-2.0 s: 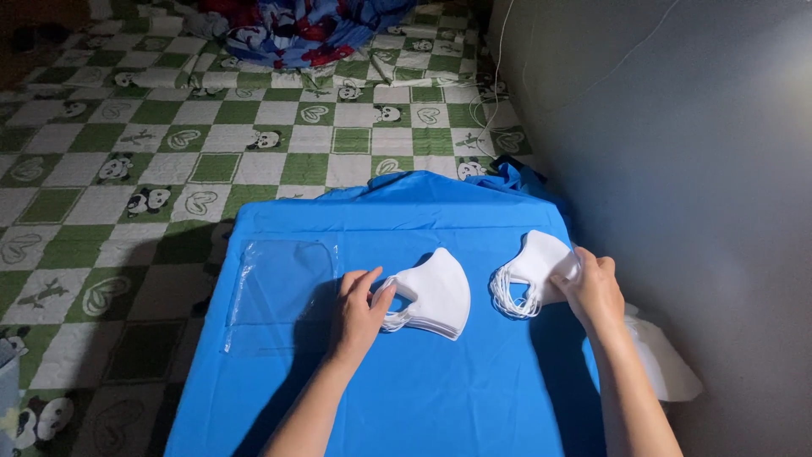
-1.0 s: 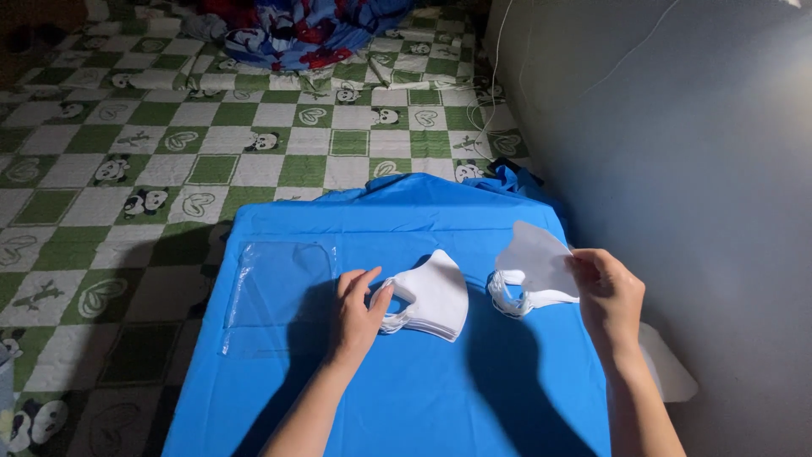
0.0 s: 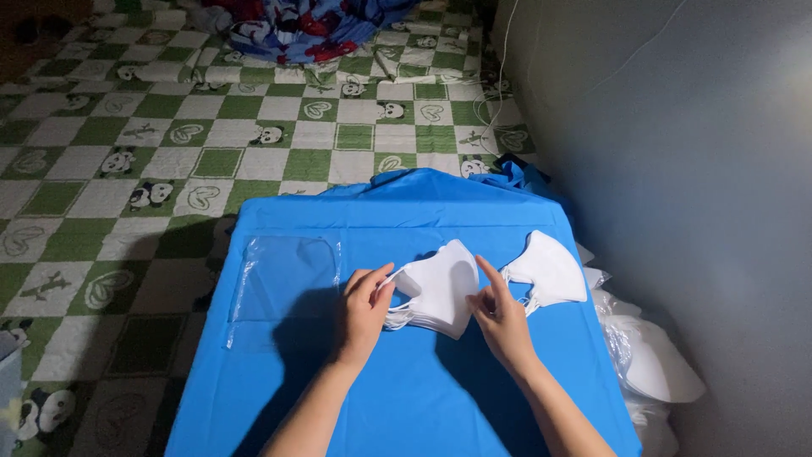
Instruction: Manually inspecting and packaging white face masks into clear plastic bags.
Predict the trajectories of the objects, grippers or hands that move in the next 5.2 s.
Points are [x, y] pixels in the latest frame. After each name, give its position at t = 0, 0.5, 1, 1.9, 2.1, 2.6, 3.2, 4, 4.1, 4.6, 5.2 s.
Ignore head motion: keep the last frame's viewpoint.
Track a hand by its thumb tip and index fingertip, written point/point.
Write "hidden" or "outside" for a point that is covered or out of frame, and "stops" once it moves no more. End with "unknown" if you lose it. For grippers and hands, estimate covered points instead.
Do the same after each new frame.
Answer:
white face mask: [549, 267] [549, 267] [549, 267] [544, 263] [544, 263] [548, 262] [494, 264] [440, 283] stops
left hand: [392, 286]/[394, 265] [394, 287]/[395, 268] [389, 299]/[395, 269] [394, 288]/[388, 265] [394, 288]/[388, 265] [393, 289]/[388, 265] [422, 311]/[397, 249] [392, 284]/[392, 263] [393, 284]/[390, 264] [394, 296]/[394, 269] [395, 290]/[386, 264]
right hand: [470, 299]/[478, 257] [470, 301]/[467, 268] [465, 302]/[455, 277] [554, 279]/[581, 259] [554, 278]/[582, 257] [577, 273]/[585, 262] [529, 274]/[521, 264] [469, 295]/[468, 266] [468, 297]/[467, 269] [466, 307]/[460, 278] [529, 277]/[534, 251]

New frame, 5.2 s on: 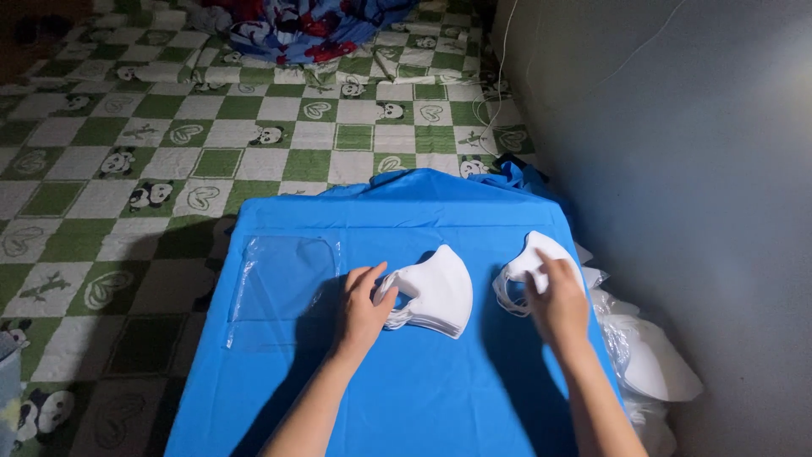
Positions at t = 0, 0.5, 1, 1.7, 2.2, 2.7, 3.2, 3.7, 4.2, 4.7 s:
white face mask: [543, 258] [546, 263] [549, 264] [543, 264] [544, 266] [547, 266] [545, 262] [455, 278] [440, 280] [436, 284]
left hand: [395, 290]/[387, 264] [393, 288]/[386, 264] [392, 288]/[386, 266] [392, 289]/[387, 266] [392, 289]/[386, 267] [391, 290]/[386, 266] [395, 286]/[389, 262] [416, 303]/[407, 258] [395, 280]/[392, 260] [389, 292]/[395, 270]
right hand: [529, 276]/[535, 251] [549, 277]/[577, 256] [577, 275]/[579, 260] [568, 268]/[578, 266] [565, 266]/[573, 259] [574, 271]/[577, 258] [571, 267]/[575, 264] [495, 289]/[504, 254] [469, 291]/[467, 269] [465, 299]/[458, 280]

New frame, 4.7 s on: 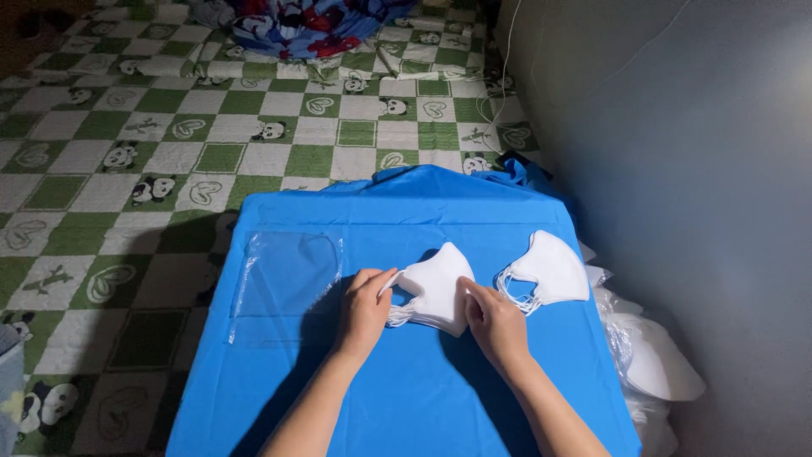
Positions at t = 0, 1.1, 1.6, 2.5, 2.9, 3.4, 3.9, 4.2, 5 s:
white face mask: [552, 265] [545, 263] [547, 263] [543, 264] [546, 264] [546, 264] [457, 271] [444, 279] [440, 286]
left hand: [391, 291]/[397, 270] [393, 287]/[384, 263] [393, 288]/[386, 264] [393, 290]/[387, 266] [393, 290]/[387, 266] [398, 289]/[392, 265] [414, 296]/[401, 256] [397, 284]/[398, 264] [398, 293]/[391, 269]
right hand: [468, 300]/[460, 280] [555, 281]/[581, 257] [558, 281]/[582, 255] [560, 279]/[575, 266] [560, 275]/[579, 257] [570, 260]/[573, 258] [496, 282]/[501, 254] [476, 291]/[479, 263] [468, 298]/[462, 276]

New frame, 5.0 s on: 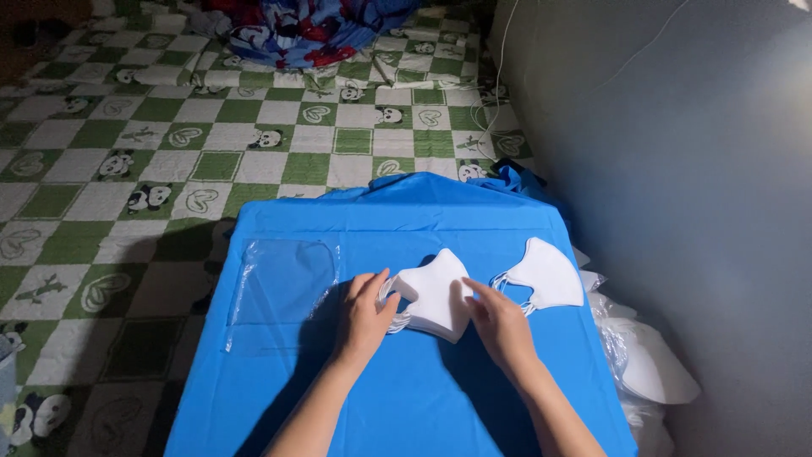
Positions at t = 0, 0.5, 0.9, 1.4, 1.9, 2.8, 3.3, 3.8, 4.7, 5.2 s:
white face mask: [548, 272] [543, 269] [544, 268] [547, 270] [462, 279] [441, 285] stops
left hand: [397, 297]/[390, 273] [400, 288]/[382, 262] [399, 290]/[384, 263] [401, 290]/[389, 263] [426, 317]/[391, 248] [391, 284]/[387, 258] [387, 293]/[397, 272] [397, 294]/[386, 264] stops
right hand: [466, 301]/[460, 279] [555, 289]/[579, 264] [557, 287]/[577, 266] [573, 270]/[578, 267] [493, 292]/[494, 286] [469, 292]/[471, 270] [465, 301]/[458, 280] [495, 287]/[498, 262] [551, 280]/[577, 260] [564, 266]/[567, 264]

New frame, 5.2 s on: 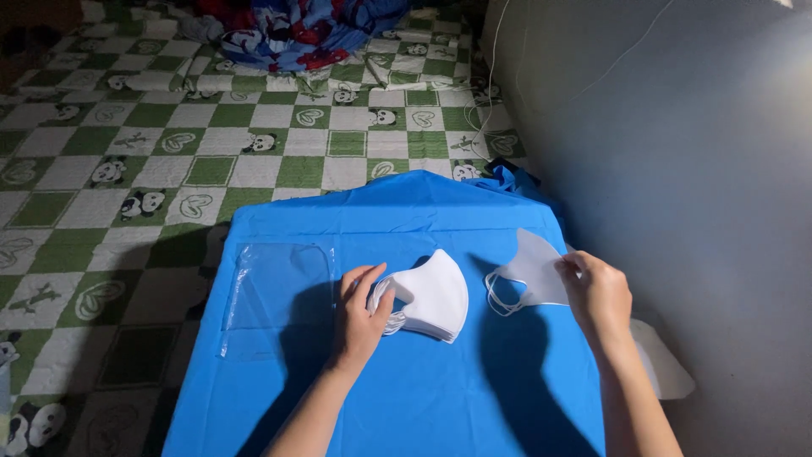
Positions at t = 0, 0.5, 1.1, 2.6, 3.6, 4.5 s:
white face mask: [537, 267] [452, 279] [435, 287] [438, 288] hidden hidden
white face mask: hidden [546, 267] [546, 267] [540, 263] [444, 280] [430, 289]
left hand: [393, 291]/[388, 266] [417, 311]/[403, 265] [392, 287]/[388, 264] [407, 292]/[395, 265] [391, 286]/[389, 262] [407, 286]/[387, 260]
right hand: [559, 264]/[561, 262] [495, 285]/[489, 265] [463, 293]/[458, 266] [563, 262]/[565, 262] [479, 286]/[483, 255] [452, 295]/[473, 264]

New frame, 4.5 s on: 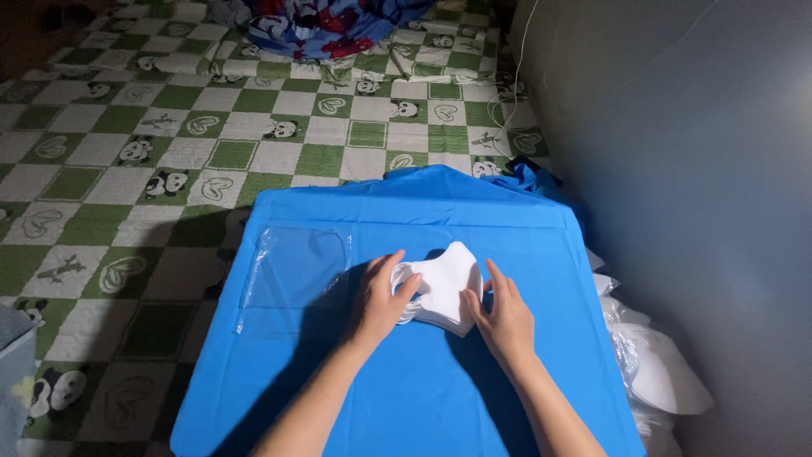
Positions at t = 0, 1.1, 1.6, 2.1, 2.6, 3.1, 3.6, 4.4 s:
stack of white face masks: [444, 292] [465, 294] [486, 287] [471, 300] [407, 351] [400, 357] [396, 354] [403, 335]
clear plastic bag: [296, 282] [296, 282] [296, 282] [296, 282] [296, 282] [324, 270] [407, 276] [426, 267]
left hand: [422, 279]/[403, 253] [449, 314]/[443, 269] [454, 311]/[451, 285] [408, 327]/[417, 293] [336, 331]/[338, 298] [319, 279]/[328, 264] [404, 297]/[409, 285] [413, 318]/[388, 282]
right hand: [467, 291]/[490, 262] [472, 333]/[471, 275] [472, 332]/[486, 267] [478, 314]/[499, 260] [451, 351]/[457, 298] [456, 357]/[452, 310] [452, 352]/[437, 322] [451, 333]/[443, 312]

